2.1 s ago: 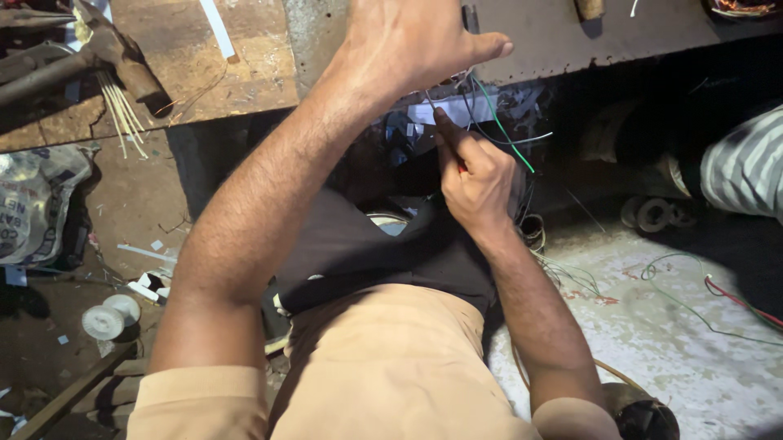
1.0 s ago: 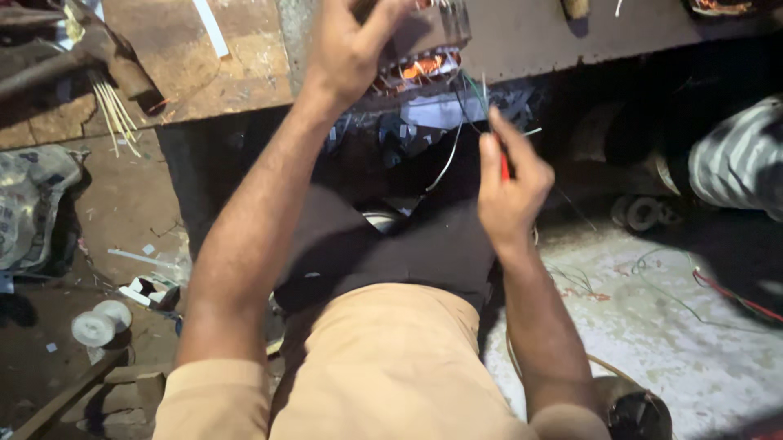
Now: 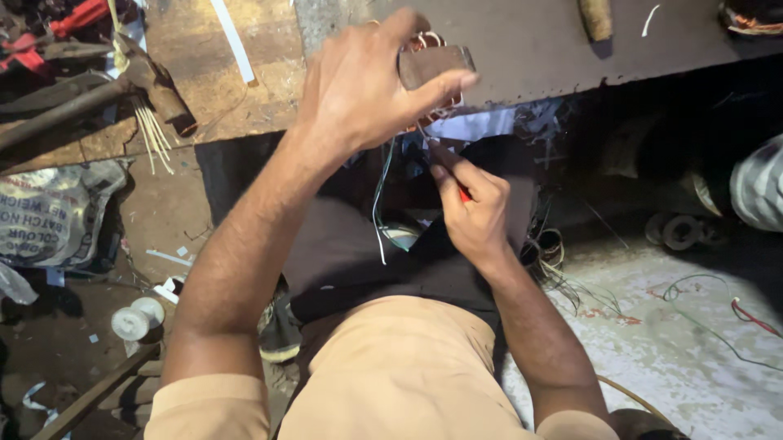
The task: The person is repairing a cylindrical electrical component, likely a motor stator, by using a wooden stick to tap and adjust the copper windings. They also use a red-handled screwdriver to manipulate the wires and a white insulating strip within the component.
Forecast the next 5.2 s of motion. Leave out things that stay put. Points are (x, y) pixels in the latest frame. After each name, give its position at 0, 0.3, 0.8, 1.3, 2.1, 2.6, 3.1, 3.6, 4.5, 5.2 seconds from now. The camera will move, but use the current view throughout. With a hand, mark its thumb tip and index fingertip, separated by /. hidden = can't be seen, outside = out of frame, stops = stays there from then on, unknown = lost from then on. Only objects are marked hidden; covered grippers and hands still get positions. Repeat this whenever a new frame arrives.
motor stator with copper windings and lead wires: (422, 73) (425, 76) (422, 70) (430, 76) (437, 73) (447, 68) stops
red-handled screwdriver: (453, 178) (454, 178) (430, 157) (453, 193) (452, 183) (444, 172) (433, 159) (460, 179) (429, 155) (465, 175)
left hand: (466, 79)/(419, 25) (457, 84)/(412, 45) (459, 72)/(415, 32) (460, 81)/(423, 39) (469, 82)/(430, 36) (476, 79)/(440, 34) (474, 77)/(440, 33) (469, 79)/(449, 25) (479, 74)/(436, 44) (481, 74)/(443, 33)
right hand: (439, 167)/(436, 146) (441, 170)/(438, 145) (431, 165)/(437, 164) (439, 178)/(441, 172) (445, 173)/(437, 149) (447, 167)/(441, 152) (439, 174)/(444, 177) (452, 168)/(444, 143) (437, 170)/(435, 155) (458, 169)/(454, 161)

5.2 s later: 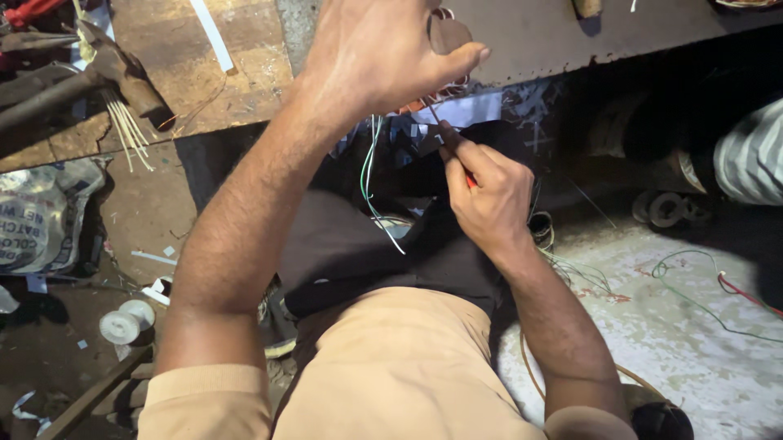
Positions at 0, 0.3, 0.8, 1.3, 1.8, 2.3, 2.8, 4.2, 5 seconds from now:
red-handled screwdriver: (459, 160) (436, 143) (429, 145) (445, 160) (438, 157) (437, 156) (415, 139) (430, 125) (451, 136)
left hand: (473, 54)/(433, 12) (481, 53)/(439, 7) (489, 59)/(437, 36) (476, 79)/(434, 6) (480, 72)/(427, 8) (480, 77)/(429, 15) (487, 67)/(441, 12) unknown
right hand: (452, 155)/(448, 146) (446, 154)/(445, 144) (421, 138)/(424, 129) (434, 152)/(433, 141) (426, 149)/(424, 119) (428, 152)/(424, 127) (411, 130)/(410, 104) (434, 133)/(428, 116) (453, 141)/(440, 112)

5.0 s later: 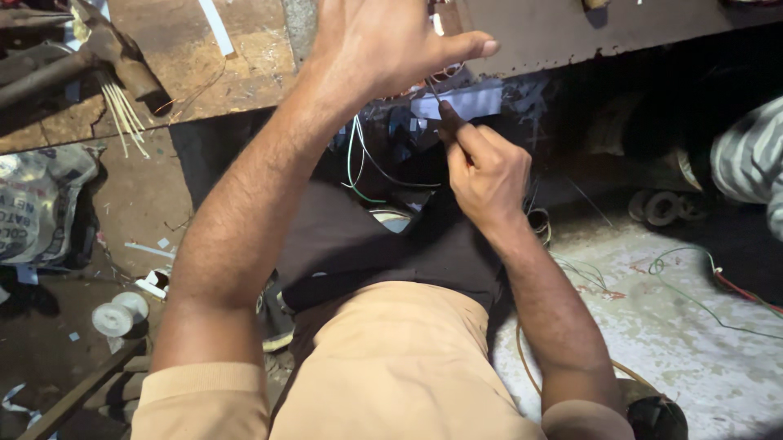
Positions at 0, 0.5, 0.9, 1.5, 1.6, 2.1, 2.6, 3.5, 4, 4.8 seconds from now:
motor stator with copper windings and lead wires: (438, 32) (437, 33) (435, 35) (441, 25) (442, 26) (449, 23) (451, 20) (451, 21) (461, 17) (454, 29)
red-handled screwdriver: (454, 132) (430, 120) (436, 135) (455, 142) (457, 145) (442, 126) (441, 134) (444, 126) (441, 123) (468, 140)
left hand: (487, 50)/(440, 3) (486, 48)/(436, 12) (483, 51)/(432, 7) (478, 29)/outside (474, 30)/outside (479, 30)/outside (483, 24)/outside (482, 34)/outside (493, 32)/outside (500, 35)/outside
right hand: (456, 137)/(443, 107) (444, 132)/(441, 131) (441, 144)/(437, 125) (446, 133)/(444, 103) (446, 132)/(444, 104) (449, 128)/(443, 107) (444, 141)/(444, 134) (449, 137)/(447, 116) (443, 137)/(438, 110) (458, 134)/(456, 102)

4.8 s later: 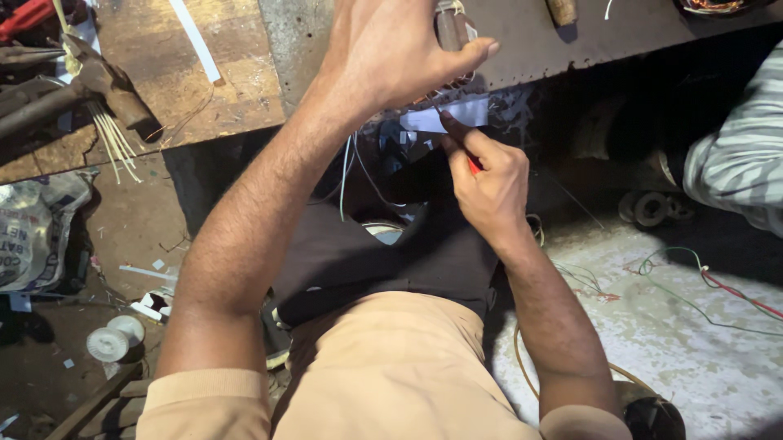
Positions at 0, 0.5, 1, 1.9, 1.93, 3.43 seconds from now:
red-handled screwdriver: (461, 147) (462, 147) (438, 129) (451, 162) (452, 157) (435, 141)
right hand: (451, 141)/(447, 112) (452, 140)/(449, 114) (444, 138)/(450, 144) (439, 153)/(438, 129) (438, 150)/(437, 126) (437, 141)/(434, 130)

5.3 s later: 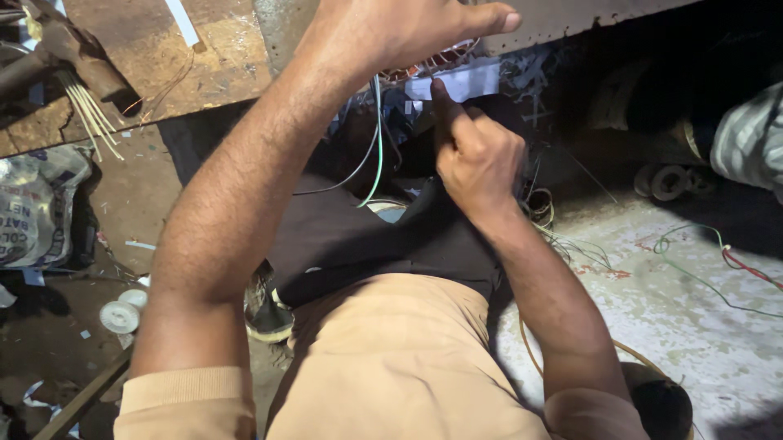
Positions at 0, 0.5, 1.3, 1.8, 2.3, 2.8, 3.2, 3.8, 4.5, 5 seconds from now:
motor stator with copper windings and lead wires: (436, 34) (438, 35) (442, 15) (435, 15) (410, 16) (412, 19) (409, 12) (411, 15) (416, 15) (421, 14)
red-handled screwdriver: (447, 120) (430, 103) (387, 189) (425, 191) (438, 139) (424, 137) (409, 116) (438, 142) (435, 145) (420, 120)
left hand: (503, 17)/(450, 28) (501, 5)/(459, 15) outside (473, 24)/outside (433, 36)/outside (440, 38)/outside (436, 30)/outside (441, 29)/outside (453, 32)/outside (456, 22)/outside
right hand: (447, 123)/(433, 80) (442, 107)/(432, 76) (389, 195)/(388, 172) (410, 189)/(413, 164) (423, 134)/(418, 105) (422, 132)/(418, 127) (414, 132)/(424, 135) (425, 132)/(417, 103) (432, 136)/(418, 109) (422, 130)/(423, 120)

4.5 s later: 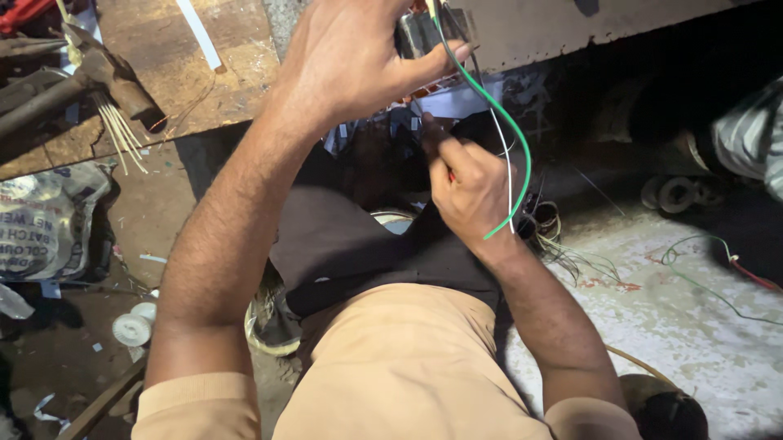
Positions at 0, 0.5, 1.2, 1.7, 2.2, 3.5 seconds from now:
motor stator with copper windings and lead wires: (426, 40) (431, 39) (432, 42) (434, 41) (440, 31) (449, 36)
red-handled screwdriver: (443, 159) (429, 135) (459, 153) (447, 150) (432, 122) (443, 138)
left hand: (461, 56)/(422, 8) (463, 47)/(425, 15) (461, 49)/(428, 15) (461, 53)/(430, 14) (467, 41)/(424, 24) (473, 55)/(448, 26)
right hand: (441, 151)/(428, 125) (430, 145)/(431, 136) (446, 142)/(447, 140) (444, 148)/(447, 151) (437, 139)/(435, 125) (448, 155)/(450, 155)

